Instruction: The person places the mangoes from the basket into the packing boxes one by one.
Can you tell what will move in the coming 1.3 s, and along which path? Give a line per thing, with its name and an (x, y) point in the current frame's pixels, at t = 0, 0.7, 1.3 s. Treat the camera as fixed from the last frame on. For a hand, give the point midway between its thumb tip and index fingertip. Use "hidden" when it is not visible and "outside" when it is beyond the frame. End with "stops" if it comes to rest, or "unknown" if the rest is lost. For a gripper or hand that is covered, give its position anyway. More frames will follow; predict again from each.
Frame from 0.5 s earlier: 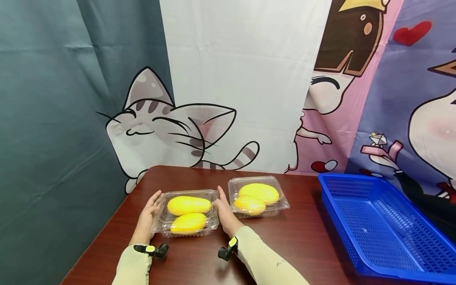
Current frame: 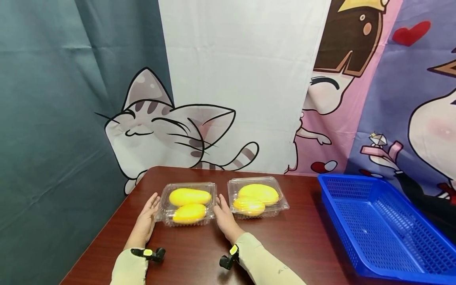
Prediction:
clear plastic box with two mangoes: (188, 203) (191, 194) (192, 191)

